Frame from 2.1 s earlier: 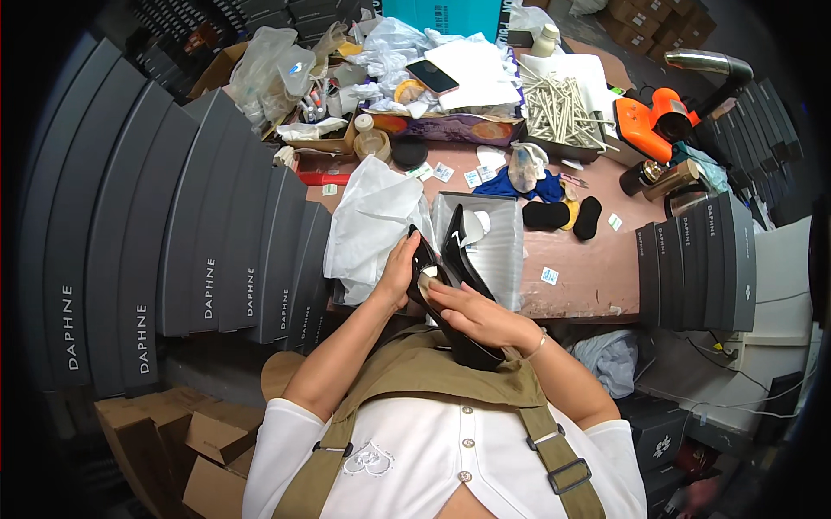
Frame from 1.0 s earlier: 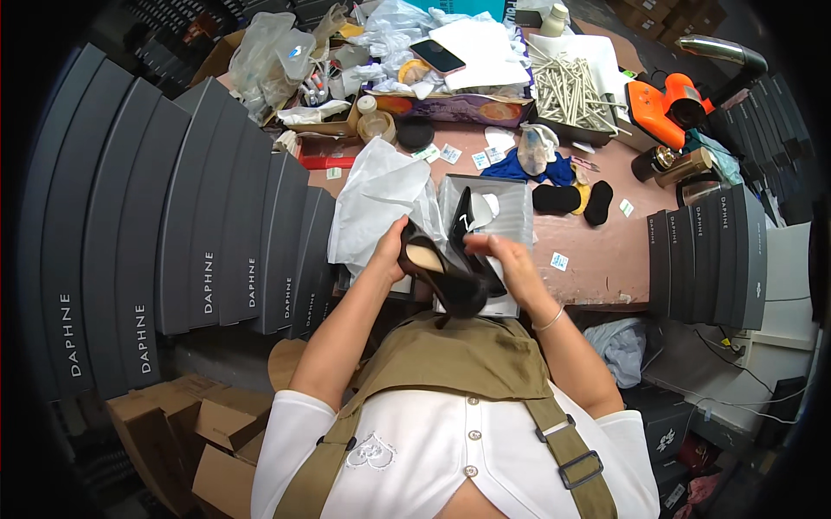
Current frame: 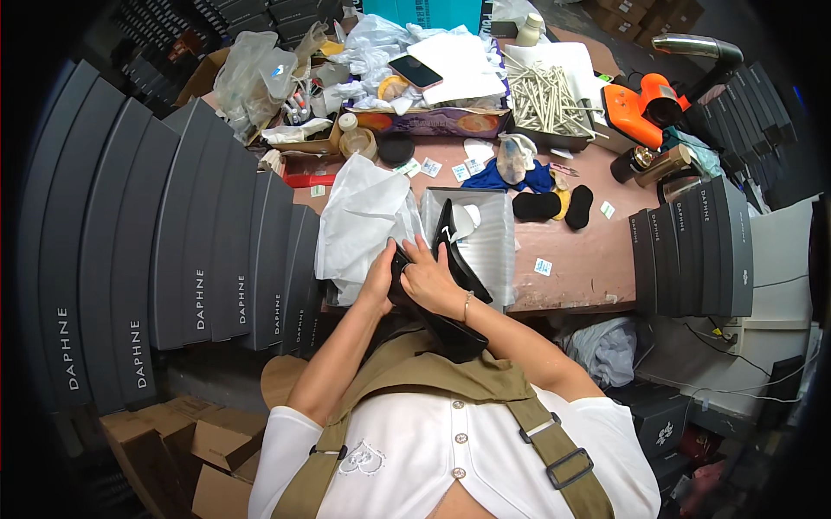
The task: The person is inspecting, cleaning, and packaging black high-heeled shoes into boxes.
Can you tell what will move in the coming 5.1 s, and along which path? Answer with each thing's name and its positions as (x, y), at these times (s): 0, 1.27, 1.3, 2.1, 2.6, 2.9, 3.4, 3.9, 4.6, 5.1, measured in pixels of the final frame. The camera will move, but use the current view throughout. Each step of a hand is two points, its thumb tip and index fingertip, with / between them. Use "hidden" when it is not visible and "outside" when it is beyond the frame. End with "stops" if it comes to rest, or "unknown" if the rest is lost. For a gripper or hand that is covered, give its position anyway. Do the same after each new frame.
black patent high-heeled shoe: (435, 315) (427, 291) (432, 291) (407, 301) (439, 296) (425, 301) (434, 303) (440, 302) (419, 300) (435, 292)
white paper stuffing wad: (461, 224) (417, 260) (419, 265) (396, 276) (407, 274) (414, 273) (419, 273) (423, 273) (409, 275) hidden
white paper stuffing wad: (473, 215) (473, 215) (473, 215) (473, 215) (473, 215) (473, 215) (473, 215) (473, 215) (458, 220) (427, 265)
left hand: (388, 240)/(409, 243) (391, 269)/(425, 263) (393, 268)/(425, 263) (408, 285)/(401, 270) (421, 268)/(432, 264) (415, 284)/(419, 277) (410, 276)/(414, 266) (422, 278)/(420, 267) (403, 280)/(394, 271) (418, 270)/(411, 256)
right hand: (402, 277)/(412, 276) (419, 275)/(420, 271) (417, 272)/(418, 267) (479, 204)/(480, 191) (440, 273)/(437, 260) (429, 270)/(420, 244) (418, 272)/(414, 265) (431, 272)/(416, 231) (462, 231)/(466, 217) (435, 296)/(441, 276)

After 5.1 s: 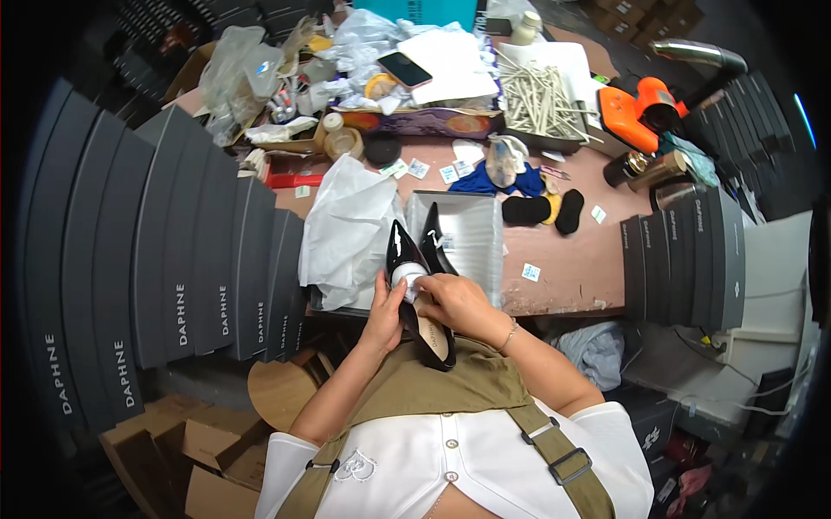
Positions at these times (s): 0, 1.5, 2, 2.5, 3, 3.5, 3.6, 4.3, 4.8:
black patent high-heeled shoe: (419, 301) (463, 297) (453, 310) (442, 294) (416, 280) (419, 275) (422, 275) (418, 270) (385, 252)
white paper stuffing wad: (410, 278) (455, 276) (443, 285) (434, 272) (404, 248) (405, 243) (402, 252) (399, 239) (387, 225)
black oval polishing sponge: (569, 211) (544, 235) (445, 235) (475, 207) (500, 282) (431, 315) (430, 300) (480, 215) (396, 355)
left hand: (402, 279)/(395, 264) (465, 278)/(441, 237) (457, 285)/(438, 243) (447, 277)/(433, 231) (422, 262)/(432, 260) (427, 259)/(432, 253) (432, 268)/(431, 257) (426, 260)/(430, 245) (385, 226)/(396, 220)
right hand: (419, 306)/(426, 286) (546, 233)/(549, 214) (442, 259)/(456, 255) (470, 196)/(474, 195) (509, 267)/(504, 264) (440, 325)/(446, 308) (427, 311)/(440, 309) (480, 207)/(484, 205) (407, 363)/(398, 351)

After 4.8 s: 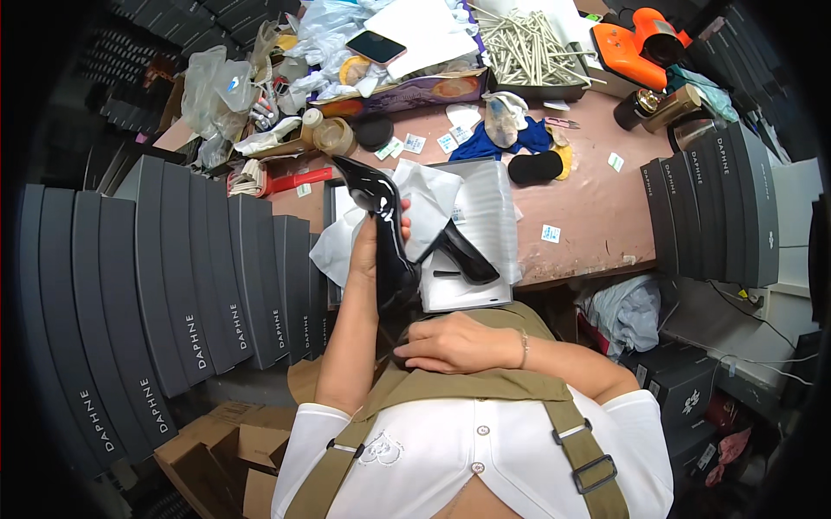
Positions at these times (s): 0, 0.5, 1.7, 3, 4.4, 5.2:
black patent high-heeled shoe: (388, 237) (394, 223) (433, 230) (444, 293) (439, 301) (444, 304)
white paper stuffing wad: (382, 212) (368, 200) (422, 201) hidden hidden hidden
black oval polishing sponge: (404, 348) (413, 273) (460, 234) (477, 264) (447, 296) (440, 287)
left hand: (383, 212)/(396, 202) (397, 221)/(399, 199) (390, 219)/(399, 193) (428, 208)/(445, 202) (432, 224)/(445, 220) (434, 226)/(447, 220)
right hand: (418, 353)/(408, 342) (428, 291)/(415, 264) (445, 253)/(453, 215) (492, 277)/(484, 253) (456, 306)/(445, 293) (452, 305)/(443, 292)

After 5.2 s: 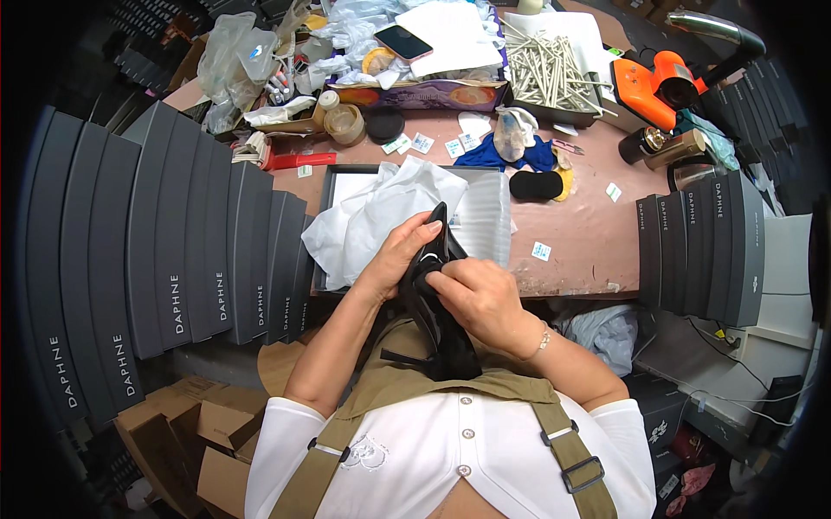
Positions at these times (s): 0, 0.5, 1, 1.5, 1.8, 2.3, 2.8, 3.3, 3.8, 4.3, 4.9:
black patent high-heeled shoe: (434, 301) (433, 296) (431, 299) (431, 297) (419, 296) (435, 282) (432, 294) (422, 285) (418, 290) (426, 291) (427, 291)
black oval polishing sponge: (434, 283) (442, 299) (443, 289) (457, 280) (545, 224) (528, 220) stops
stained white wiping cloth: (521, 122) (521, 122) (521, 122) (521, 122) (521, 122) (516, 117) (505, 142) (554, 115) (411, 255) stops
left hand: (435, 222)/(447, 219) (436, 223)/(447, 220) (433, 223)/(444, 220) (420, 213)/(432, 213) (399, 206)/(425, 207) (409, 204)/(420, 205) (393, 225)/(404, 221) (399, 201)/(417, 195) (401, 201)/(420, 202) (410, 203)/(428, 200) (416, 203)/(432, 201)
right hand: (443, 301)/(436, 287) (450, 307)/(443, 294) (450, 304)/(447, 289) (467, 299)/(463, 273) (540, 223)/(547, 205) (522, 125)/(520, 120) (507, 132)/(507, 131) (567, 110)/(571, 107) (413, 273)/(412, 251) (425, 273)/(422, 261) (426, 265)/(420, 255)

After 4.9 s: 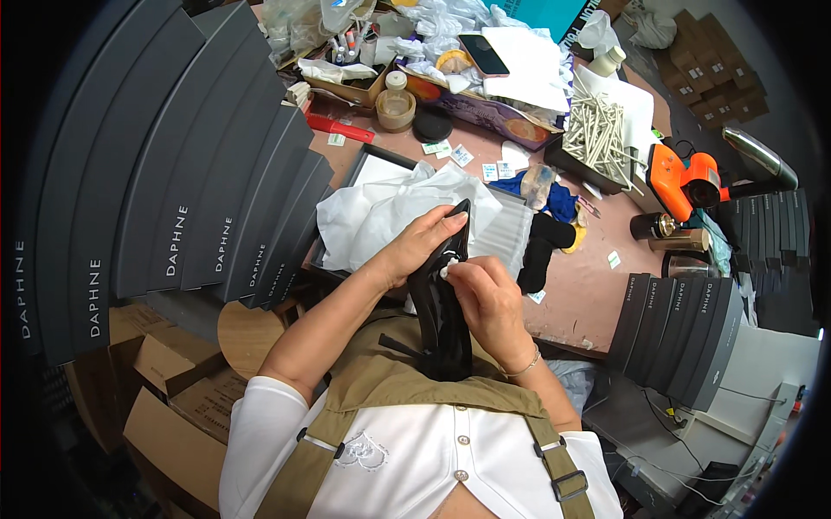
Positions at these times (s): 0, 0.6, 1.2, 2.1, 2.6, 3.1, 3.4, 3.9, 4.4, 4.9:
black patent high-heeled shoe: (440, 304) (432, 312) (395, 291) (347, 277) (351, 283) (379, 287) (430, 304) (439, 312) (433, 306) (420, 299)
stained white wiping cloth: (448, 270) (451, 299) (449, 211) (397, 80) (384, 93) (412, 237) (444, 262) (455, 308) (456, 269) (485, 285)
left hand: (460, 218)/(470, 219) (452, 227)/(461, 230) (394, 210)/(407, 211) (338, 205)/(351, 206) (345, 205)/(357, 206) (381, 204)/(394, 207) (455, 220)/(461, 219) (471, 232)/(475, 234) (453, 219)/(466, 223) (433, 209)/(448, 220)
right hand: (455, 281)/(455, 270) (449, 306)/(449, 294) (454, 177)/(453, 172) (397, 96)/(405, 77) (390, 101)/(395, 81) (432, 241)/(429, 232) (446, 284)/(446, 267) (461, 320)/(457, 308) (457, 293)/(453, 283) (500, 252)/(497, 248)

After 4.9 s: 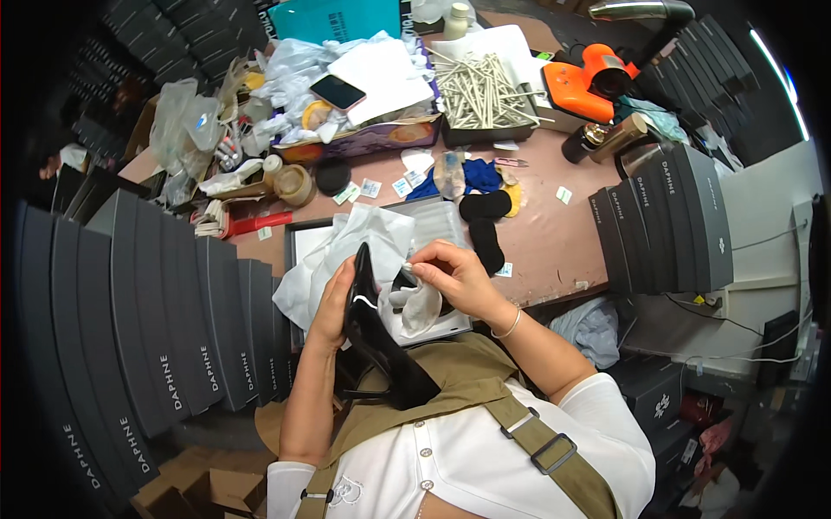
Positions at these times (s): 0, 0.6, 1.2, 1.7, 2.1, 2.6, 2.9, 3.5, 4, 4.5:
black patent high-heeled shoe: (378, 337) (363, 337) (393, 331) (377, 320) (377, 323) (388, 334) (395, 333) (370, 331) (402, 292) (405, 291)
black oval polishing sponge: (486, 245) (486, 245) (468, 277) (372, 331) (373, 328) (474, 270) (496, 237) (487, 242) stops
stained white wiping cloth: (413, 304) (442, 153) (427, 160) stops
left hand: (346, 259)/(370, 258) (321, 267)/(344, 262) (358, 253)/(380, 252) (359, 263)/(380, 260) (351, 266)/(371, 258) (351, 256)/(373, 252) (356, 258)/(377, 265) (324, 260)/(347, 254) (352, 296)/(372, 283) (379, 308)/(402, 293)
right hand: (419, 264)/(416, 262) (465, 140)/(468, 132) (472, 279)/(470, 250) (375, 341)/(378, 332) (368, 320)/(373, 312) (472, 248)/(473, 244) (495, 231)/(504, 213) (400, 346)/(398, 365) (434, 277)/(396, 293) (432, 276)/(396, 300)

